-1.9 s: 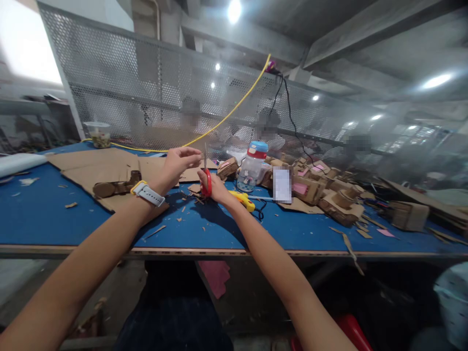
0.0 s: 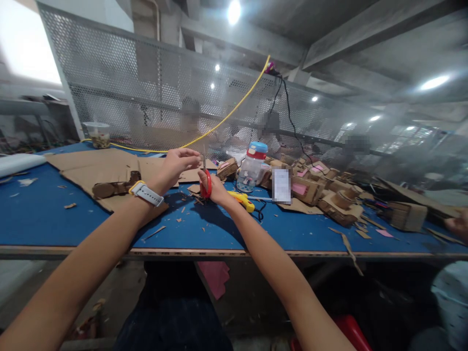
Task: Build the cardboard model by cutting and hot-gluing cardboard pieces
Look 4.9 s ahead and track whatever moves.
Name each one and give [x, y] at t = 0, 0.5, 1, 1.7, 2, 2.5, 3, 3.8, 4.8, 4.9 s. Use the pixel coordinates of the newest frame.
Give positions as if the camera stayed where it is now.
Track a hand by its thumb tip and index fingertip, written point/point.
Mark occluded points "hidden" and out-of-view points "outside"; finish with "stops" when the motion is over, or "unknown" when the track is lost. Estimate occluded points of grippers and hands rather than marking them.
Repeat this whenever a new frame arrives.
red-handled scissors: [206, 179] [206, 180] [205, 180] [204, 180] [190, 195] [190, 198] [190, 198] [185, 200] [209, 175] [208, 175]
tiny cardboard disc: [202, 159] [202, 158] [201, 159] [199, 155] [193, 150] hidden hidden hidden [207, 160] [206, 159]
left hand: [203, 161]/[200, 157] [204, 162]/[201, 157] [204, 162]/[202, 158] [201, 156]/[198, 150] [197, 150]/[192, 146] [142, 189]/[145, 188] [138, 185]/[139, 185] [193, 163]/[190, 162] [211, 159]/[204, 157] [209, 157]/[202, 155]
right hand: [197, 168]/[200, 185] [200, 168]/[198, 185] [194, 171]/[199, 187] [194, 178]/[204, 189] [188, 195]/[197, 197] [238, 201]/[250, 207] [240, 201]/[241, 201] [190, 201]/[188, 202] [197, 162]/[201, 169] [195, 163]/[200, 171]

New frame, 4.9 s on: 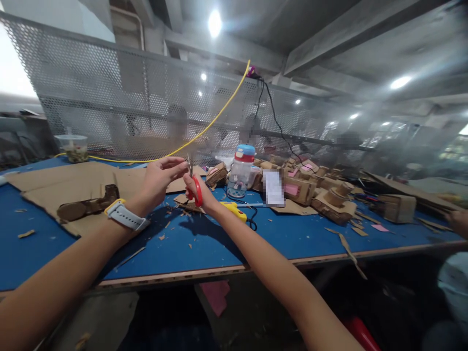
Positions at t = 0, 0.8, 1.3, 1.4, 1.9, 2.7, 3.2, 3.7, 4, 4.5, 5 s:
tiny cardboard disc: [189, 167] [189, 170] [189, 172] [189, 172] [188, 171] [186, 170] [187, 171] [185, 171] [184, 171] stops
left hand: [191, 165]/[185, 162] [191, 171]/[187, 169] [191, 172]/[188, 169] [191, 172]/[188, 169] [190, 171]/[185, 168] [188, 170]/[186, 168] [191, 172]/[184, 168] [187, 172]/[184, 168] [186, 172]/[184, 169] [182, 174]/[180, 171] [184, 174]/[182, 172]
right hand: [178, 172]/[185, 180] [178, 173]/[179, 184] [179, 174]/[181, 186] [178, 175]/[181, 185] [179, 174]/[181, 185] [178, 177]/[181, 186] [182, 176]/[180, 185] [179, 180]/[182, 188] [180, 176]/[183, 189] [175, 181]/[183, 194] [177, 177]/[181, 191]

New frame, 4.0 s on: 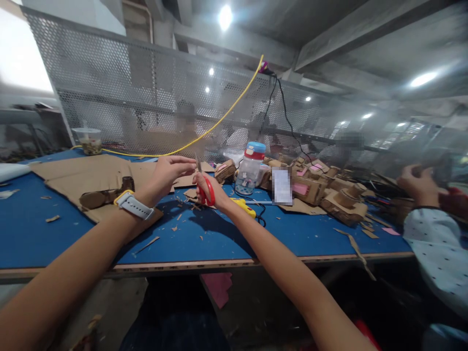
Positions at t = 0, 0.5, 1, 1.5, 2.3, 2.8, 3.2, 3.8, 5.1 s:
left hand: [199, 167]/[197, 164] [195, 168]/[193, 166] [197, 169]/[195, 167] [196, 168]/[193, 165] [203, 166]/[199, 164] [200, 166]/[197, 163] [204, 162]/[198, 165] [195, 169]/[192, 174] [192, 176]/[190, 177]
right hand: [193, 171]/[195, 184] [189, 175]/[194, 188] [190, 171]/[193, 186] [190, 176]/[196, 186] [193, 174]/[196, 183] [191, 176]/[196, 184] [187, 178]/[189, 180] [189, 179]/[195, 189] [186, 185]/[188, 190]

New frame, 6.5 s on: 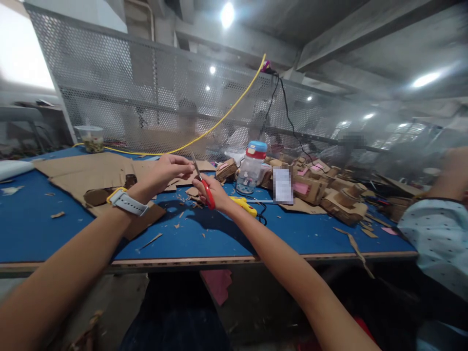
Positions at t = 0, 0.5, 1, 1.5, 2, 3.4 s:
red-handled scissors: [204, 186] [204, 187] [205, 187] [203, 188] [204, 189] [187, 212]
yellow hot glue gun: [244, 205] [244, 205] [244, 205] [244, 205] [244, 205] [234, 201]
left hand: [197, 170]/[194, 172] [205, 166]/[199, 169] [197, 171]/[193, 175] [192, 173]/[189, 178] [188, 176]/[186, 180] [147, 180]/[144, 187]
right hand: [189, 179]/[192, 184] [190, 178]/[188, 179] [189, 181]/[195, 187] [187, 180]/[197, 191] [186, 185]/[198, 193] [231, 208]/[243, 211]

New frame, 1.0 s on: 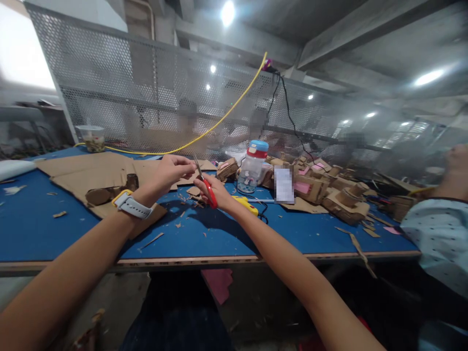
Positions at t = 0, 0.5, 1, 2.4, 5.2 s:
red-handled scissors: [206, 186] [204, 187] [205, 188] [188, 208] [188, 208]
yellow hot glue gun: [246, 205] [246, 205] [246, 205] [235, 200] hidden
tiny cardboard disc: [196, 168] [191, 170] [189, 170] hidden [218, 234]
left hand: [198, 170]/[194, 174] [193, 173]/[190, 178] [189, 175]/[187, 179] [148, 179]/[145, 186] [195, 253]/[215, 240]
right hand: [190, 180]/[196, 186] [188, 179]/[198, 191] [187, 185]/[199, 193] [232, 208]/[244, 210] unknown

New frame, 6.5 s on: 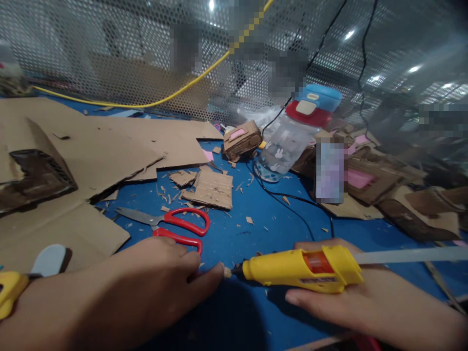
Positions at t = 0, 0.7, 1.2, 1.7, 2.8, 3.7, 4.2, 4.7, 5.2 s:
yellow hot glue gun: [303, 269] [255, 188] [257, 197] stops
tiny cardboard disc: [227, 272] [215, 261] [215, 263] [218, 261] [241, 336] [236, 221] [153, 285] hidden hidden
partly built cardboard model: [32, 173] [32, 173] [32, 173] [32, 173] [32, 173] [34, 182] [125, 225] [152, 269] [148, 272]
left hand: [193, 280]/[219, 275] [191, 275]/[207, 270] [205, 262]/[220, 249] [215, 257]/[238, 226] unknown
right hand: [290, 292]/[283, 264] [247, 180]/[250, 197] [252, 227]/[255, 221] [264, 227]/[263, 227] [249, 325]/[219, 298] [236, 222]/[227, 224] [169, 296]/[140, 276] unknown

